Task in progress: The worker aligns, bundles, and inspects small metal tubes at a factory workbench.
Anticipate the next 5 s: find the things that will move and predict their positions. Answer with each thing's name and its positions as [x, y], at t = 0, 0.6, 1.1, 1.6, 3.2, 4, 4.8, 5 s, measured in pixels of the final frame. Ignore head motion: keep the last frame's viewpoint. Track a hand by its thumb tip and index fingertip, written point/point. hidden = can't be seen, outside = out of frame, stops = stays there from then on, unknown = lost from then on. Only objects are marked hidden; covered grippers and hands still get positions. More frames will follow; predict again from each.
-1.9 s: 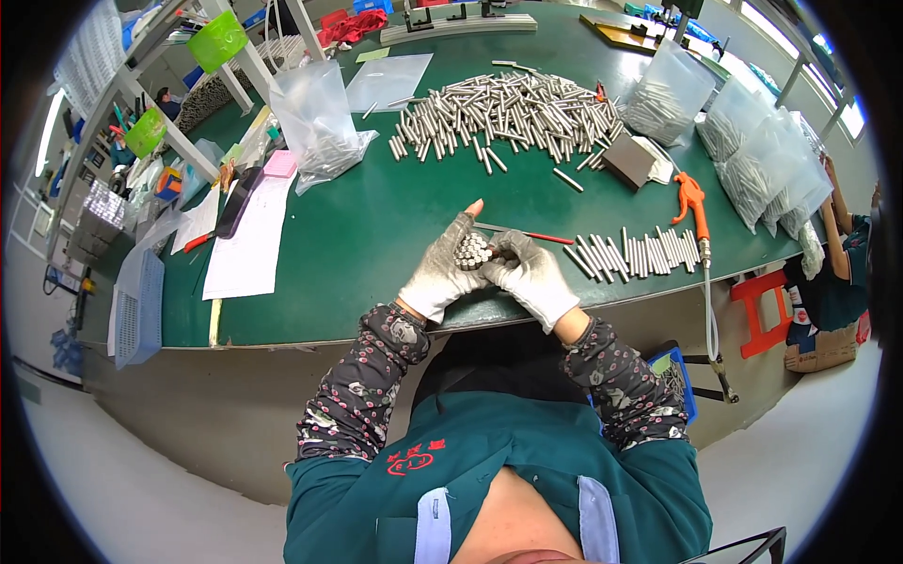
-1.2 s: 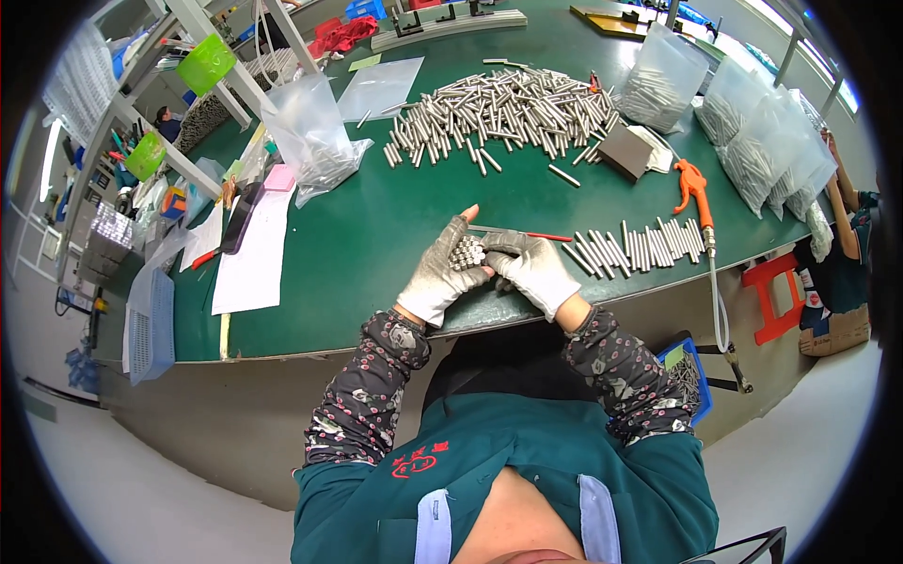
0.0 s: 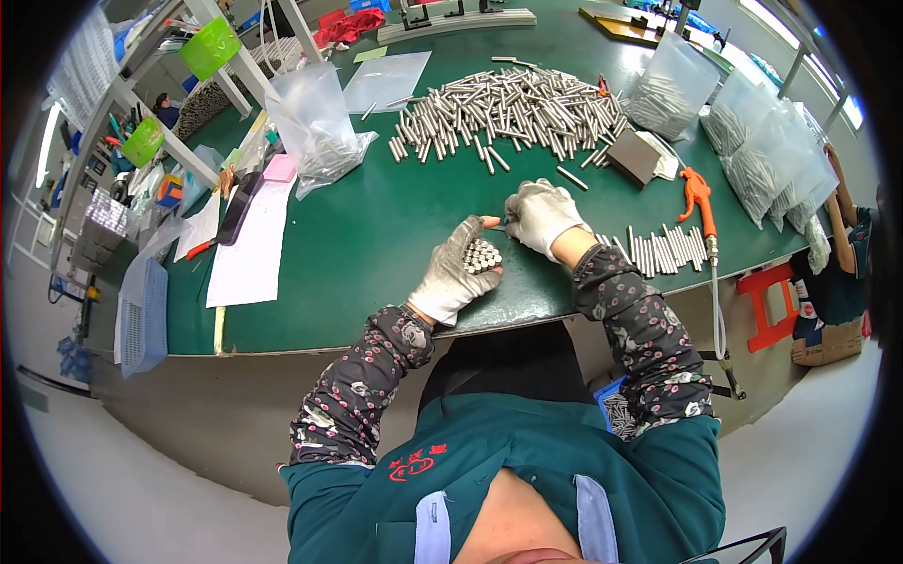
thin metal file with red handle: [504, 228] [502, 218] [504, 240] [506, 243] [482, 239] [528, 241] [493, 259] [518, 230]
left hand: [499, 277]/[494, 224] [497, 275]/[489, 223] [500, 277]/[490, 237] [499, 276]/[489, 240] [503, 275]/[488, 228] [505, 279]/[496, 241] [503, 281]/[495, 251] [503, 283]/[494, 254]
right hand: [516, 223]/[515, 212] [513, 221]/[513, 210] [517, 237]/[517, 232] [525, 235]/[531, 230] [496, 254]/[505, 252] [531, 243]/[539, 239] [511, 250]/[521, 244] [519, 240]/[535, 237]

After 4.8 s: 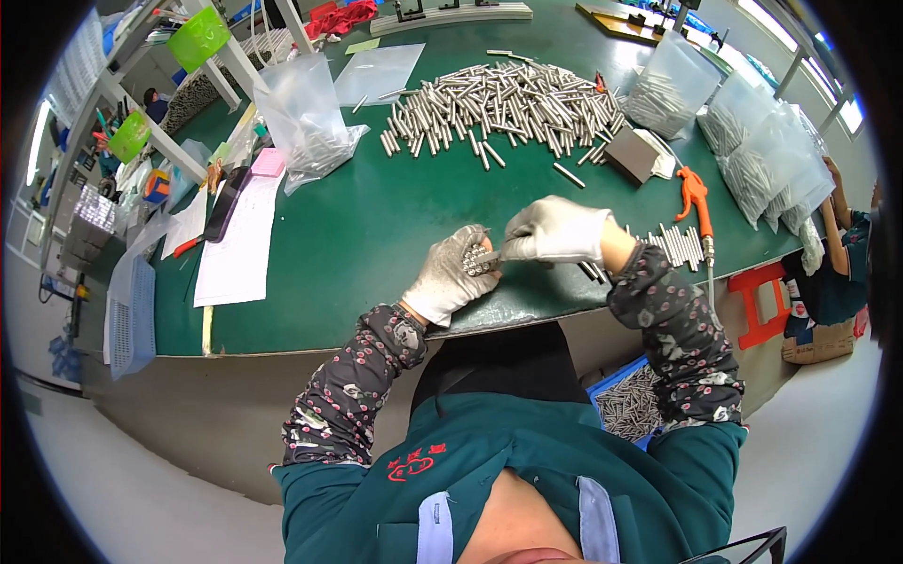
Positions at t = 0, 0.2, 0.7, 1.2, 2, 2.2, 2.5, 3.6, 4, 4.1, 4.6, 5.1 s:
thin metal file with red handle: [492, 257] [518, 227] [509, 226] [489, 244] [494, 252] [512, 210] [494, 220] [530, 226] stops
left hand: [501, 279]/[493, 248] [501, 281]/[492, 251] [499, 281]/[492, 221] [499, 281]/[474, 202] [499, 281]/[477, 203] [498, 278]/[480, 203] [496, 275]/[482, 203] [498, 274]/[484, 208] [492, 275]/[483, 210] [492, 276]/[483, 211] [503, 279]/[474, 202] [492, 289]/[470, 227]
right hand: [511, 247]/[520, 241] [519, 237]/[534, 235] [512, 232]/[526, 232] [504, 238]/[514, 234] [509, 243]/[517, 241] [525, 211]/[529, 204] [514, 219]/[499, 208] [578, 199]/[579, 201] [629, 227]/[631, 224] [628, 227]/[630, 223] [487, 274]/[479, 235] [481, 269]/[473, 238]

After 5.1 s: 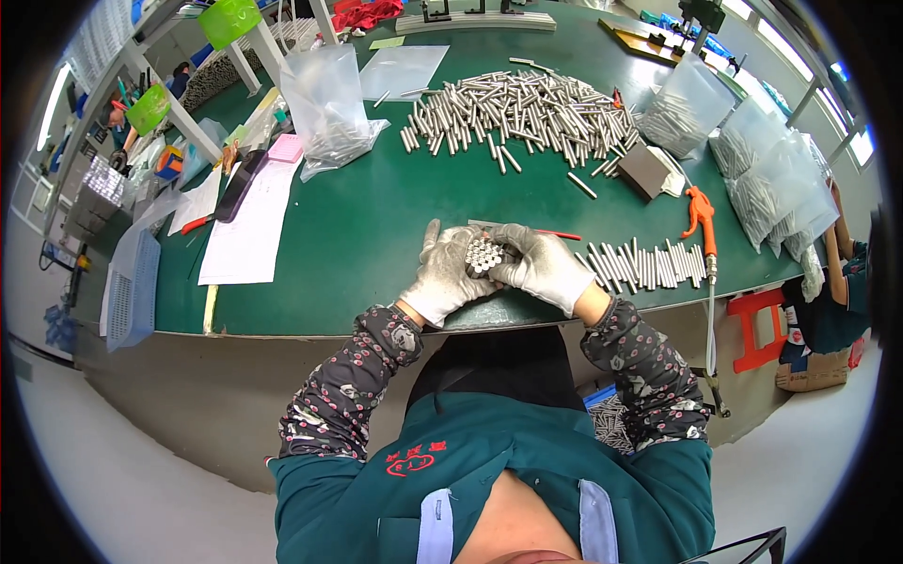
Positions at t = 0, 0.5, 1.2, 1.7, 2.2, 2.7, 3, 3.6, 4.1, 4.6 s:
brown sanding block: [643, 172] [643, 172] [586, 176] [519, 215] [536, 205] [543, 210] [545, 209] [506, 268] [548, 231] [544, 252]
left hand: [498, 292]/[480, 230] [496, 296]/[491, 245] [489, 290]/[490, 243] [498, 291]/[493, 237] [497, 294]/[490, 234] [498, 295]/[502, 253] [494, 293]/[498, 258] [493, 295]/[495, 256] [484, 292]/[481, 243] [486, 290]/[481, 243]
right hand: [490, 270]/[483, 240] [502, 273]/[493, 246] [587, 206]/[586, 160] [524, 242]/[518, 217] [535, 231]/[524, 218] [534, 238]/[532, 220] [529, 237]/[530, 228] [525, 257]/[521, 244] [555, 249]/[557, 211] [546, 277]/[549, 251]

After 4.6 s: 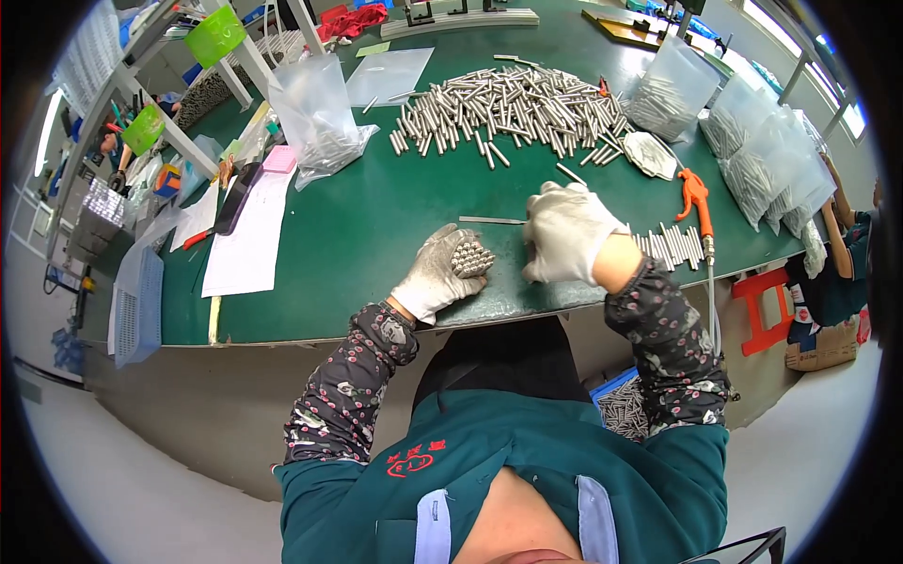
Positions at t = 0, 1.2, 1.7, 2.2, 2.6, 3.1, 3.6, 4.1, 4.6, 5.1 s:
bundle of small metal tubes: [471, 259] [451, 257] [459, 253] [464, 255] [458, 258] [461, 258] [461, 255] [460, 258] [456, 264] [454, 265]
brown sanding block: [533, 243] [488, 255] [496, 215] [505, 204] [481, 221] [485, 210] [480, 215] [507, 212] [515, 213] [515, 213]
left hand: [482, 286]/[474, 240] [471, 287]/[461, 237] [475, 274]/[464, 238] [475, 278]/[461, 237] [473, 272]/[457, 238] [473, 274]/[458, 231] [470, 281]/[457, 229] [480, 282]/[470, 240] [478, 298]/[464, 245] [475, 297]/[461, 252]
right hand: [539, 268]/[541, 242] [495, 290]/[481, 217] [493, 256]/[492, 195] [493, 238]/[500, 194] [496, 235]/[503, 198] [491, 236]/[494, 195] [490, 234]/[491, 181] [498, 241]/[504, 186] [453, 280]/[456, 245] [456, 286]/[462, 250]

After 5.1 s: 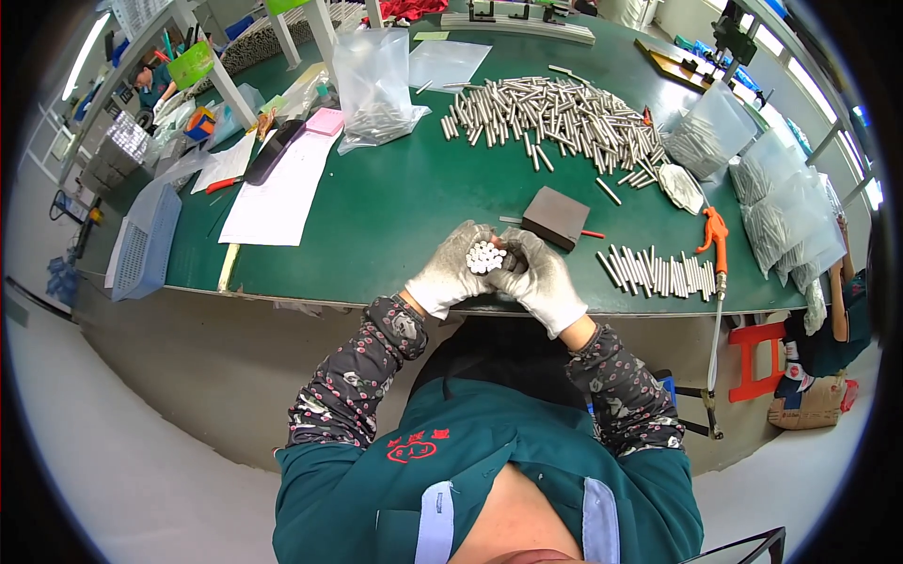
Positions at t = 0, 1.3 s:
right hand: [487, 277]/[497, 244] [542, 231]/[555, 191]

